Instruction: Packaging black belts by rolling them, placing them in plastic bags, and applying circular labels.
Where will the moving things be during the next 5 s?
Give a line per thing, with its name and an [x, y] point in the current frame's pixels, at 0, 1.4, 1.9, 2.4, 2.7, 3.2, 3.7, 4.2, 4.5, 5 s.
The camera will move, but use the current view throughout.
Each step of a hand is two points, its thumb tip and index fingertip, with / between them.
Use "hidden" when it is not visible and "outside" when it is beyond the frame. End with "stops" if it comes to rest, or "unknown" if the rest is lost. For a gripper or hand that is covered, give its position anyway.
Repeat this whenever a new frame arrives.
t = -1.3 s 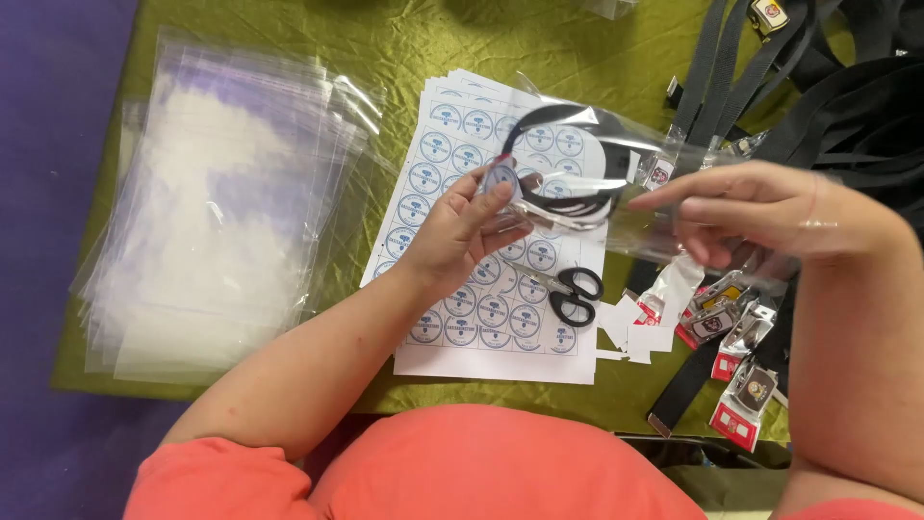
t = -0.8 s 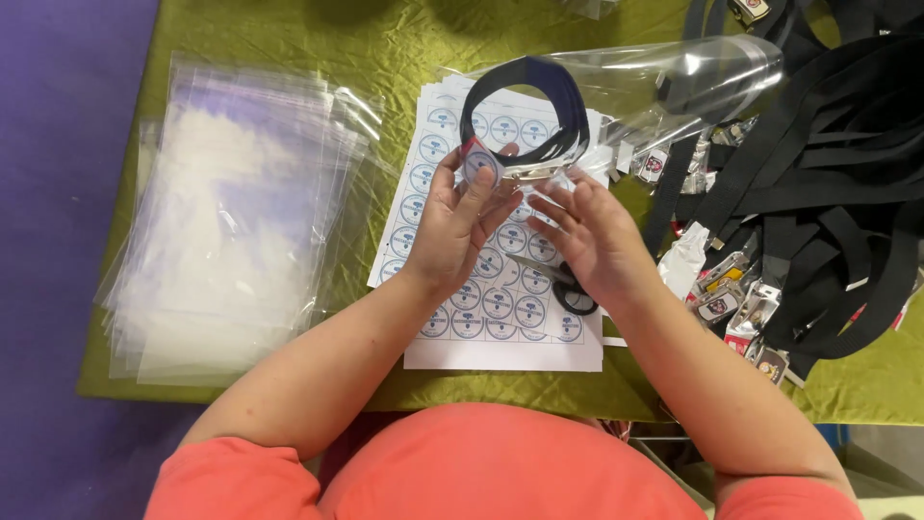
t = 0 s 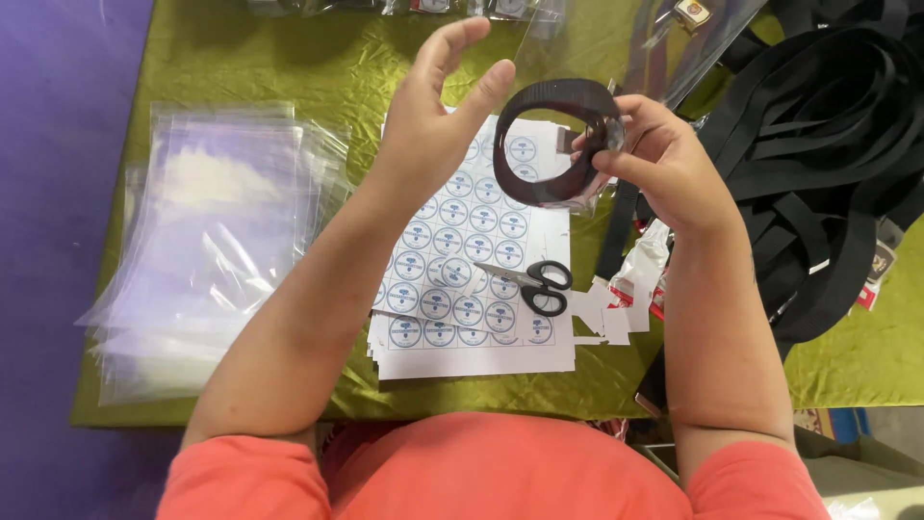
rolled black belt in clear plastic bag: [557, 140] [525, 151] [514, 143] [511, 143] [510, 151] [506, 162] [506, 170] [507, 167] [531, 133] [531, 127]
left hand: [504, 70]/[488, 28] [484, 104]/[484, 108] [473, 94]/[473, 99] [458, 92]/[462, 104] [458, 93]/[463, 106] [448, 97]/[445, 125] [448, 118]/[434, 138] [455, 103]/[453, 109] [443, 89]/[497, 111] [498, 123]/[506, 123]
right hand: [597, 156]/[594, 111] [590, 139]/[592, 124] [599, 134]/[594, 132] [604, 126]/[598, 135] [604, 124]/[599, 134] [599, 132]/[595, 136] [596, 159]/[563, 145] [540, 191]/[558, 161] [571, 143]/[577, 147] [600, 126]/[571, 133]

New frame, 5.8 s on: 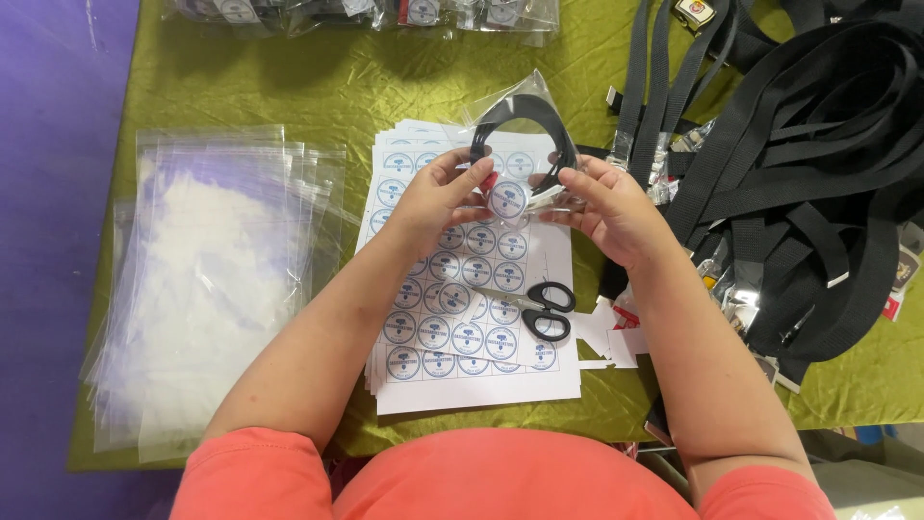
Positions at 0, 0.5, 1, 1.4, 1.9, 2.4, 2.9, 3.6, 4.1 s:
rolled black belt in clear plastic bag: [521, 152] outside outside outside outside [608, 6] stops
black belt with silver buckle: [677, 95] [677, 95] hidden hidden hidden hidden [665, 112] [683, 116] [596, 130]
left hand: [493, 157]/[491, 158] [508, 203]/[497, 161] [508, 211]/[499, 173] [507, 213]/[497, 178] [507, 213]/[499, 180] [507, 211]/[499, 178] [512, 193]/[506, 152] [540, 190]/[541, 157] [509, 207]/[523, 171]
right hand: [559, 171]/[547, 161] outside outside outside/[641, 1] outside [584, 28]/outside [656, 102]/[658, 103] [671, 116]/[689, 131] [559, 155]/[556, 153]

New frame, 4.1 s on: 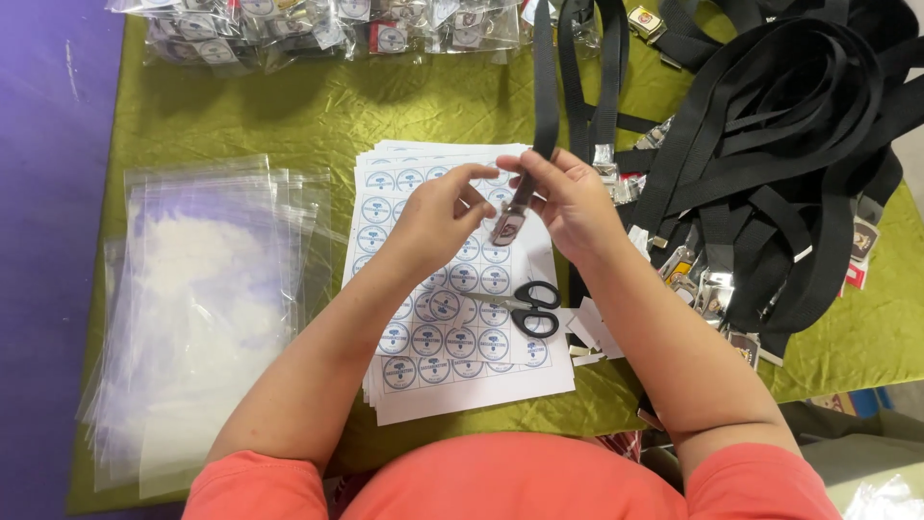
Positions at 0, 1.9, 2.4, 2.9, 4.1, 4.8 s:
black belt with silver buckle: [544, 123] [468, 82] [470, 115] [451, 166] [489, 169] [359, 217]
left hand: [483, 209]/[493, 175] [460, 172]/[481, 112] [461, 177]/[487, 119] [474, 169]/[470, 157] [485, 179]/[468, 130] [394, 181]/[364, 135]

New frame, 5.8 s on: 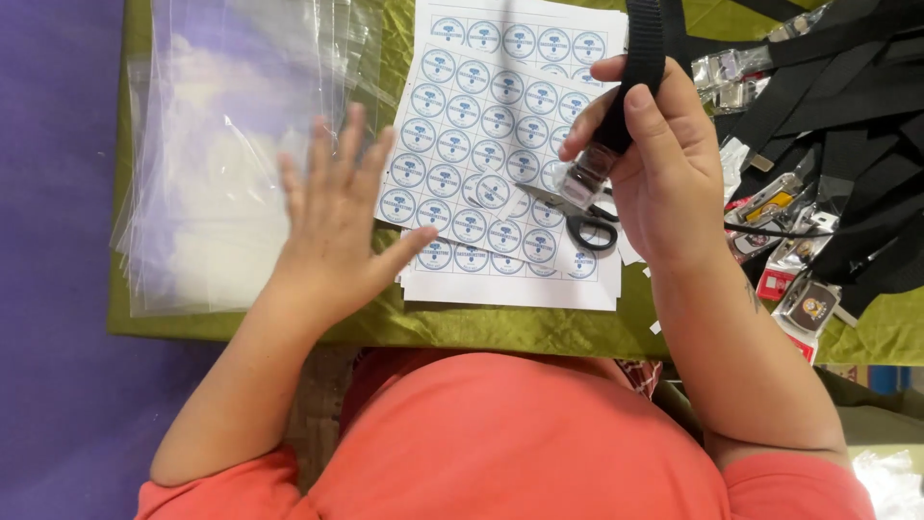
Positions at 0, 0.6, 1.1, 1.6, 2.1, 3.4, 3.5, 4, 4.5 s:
black belt with silver buckle: [642, 61] outside outside outside outside outside outside outside outside
left hand: [438, 232]/[390, 129] outside outside [665, 46]/[645, 34] outside outside outside outside [775, 17]/outside
right hand: [635, 93]/[600, 75] [647, 40]/[616, 53] [635, 65]/[634, 88] outside [603, 57]/[629, 75] outside outside outside outside

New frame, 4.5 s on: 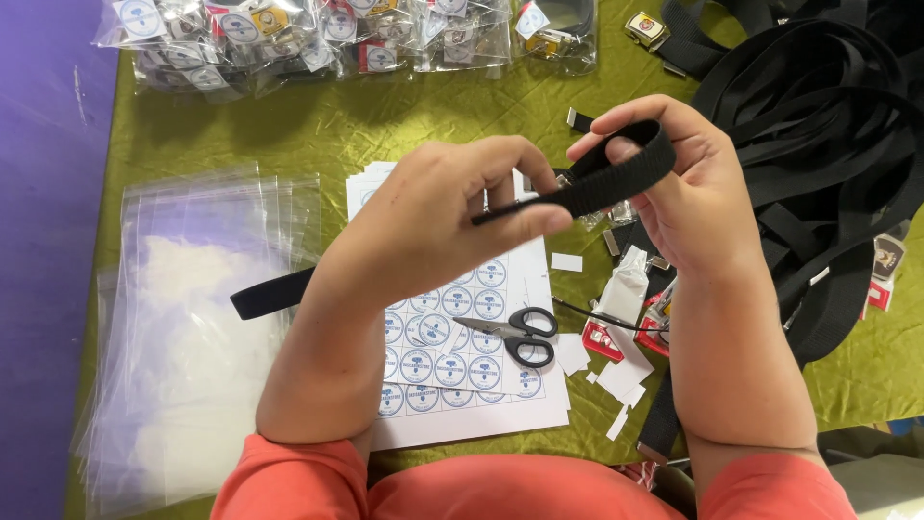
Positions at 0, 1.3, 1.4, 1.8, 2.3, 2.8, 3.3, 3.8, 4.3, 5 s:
black belt with silver buckle: [585, 191] [483, 192] [477, 192] [489, 196] [503, 192] [514, 160] [541, 184] [575, 165] [579, 165] [549, 162]
left hand: [564, 225]/[541, 201] [532, 180]/[519, 186] [529, 179]/[518, 185] [545, 185]/[532, 192] [559, 179]/[524, 199] [483, 161]/[472, 175] [517, 182]/[506, 193] [545, 180]/[525, 181] [539, 182]/[534, 172] [526, 178]/[521, 172]
right hand: [610, 141]/[602, 131] [593, 226]/[602, 141] [592, 220]/[601, 147] [579, 218]/[582, 160] [551, 191]/[560, 158] [615, 145]/[626, 111] [550, 203]/[549, 173] [598, 151]/[587, 122] [585, 159]/[568, 123] [592, 161]/[581, 121]

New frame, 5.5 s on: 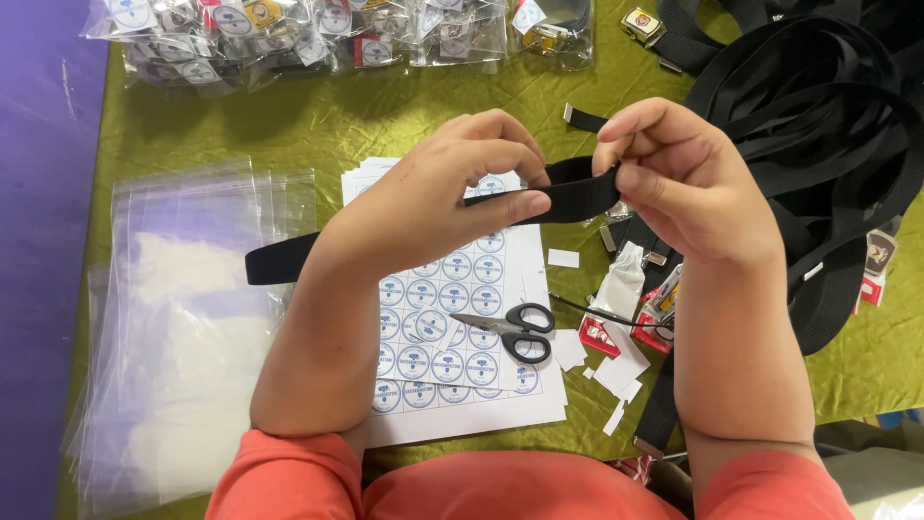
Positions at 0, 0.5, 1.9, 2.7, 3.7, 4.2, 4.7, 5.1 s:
black belt with silver buckle: [575, 195] [547, 193] [580, 171] [548, 168] [575, 158] [576, 167] [585, 150] [569, 145]
left hand: [543, 202]/[542, 196] [521, 201]/[507, 205] [545, 161]/[546, 178] [547, 188]/[549, 158] [568, 200]/[578, 141] [557, 172]/[553, 176] [567, 201]/[553, 157] [549, 168]/[561, 128]
right hand: [623, 175]/[608, 139] [587, 165]/[561, 177] [627, 146]/[608, 183] [588, 151]/[571, 176] [639, 122]/[627, 160] [618, 132]/[578, 150] [652, 130]/[620, 147] [616, 153]/[600, 128]

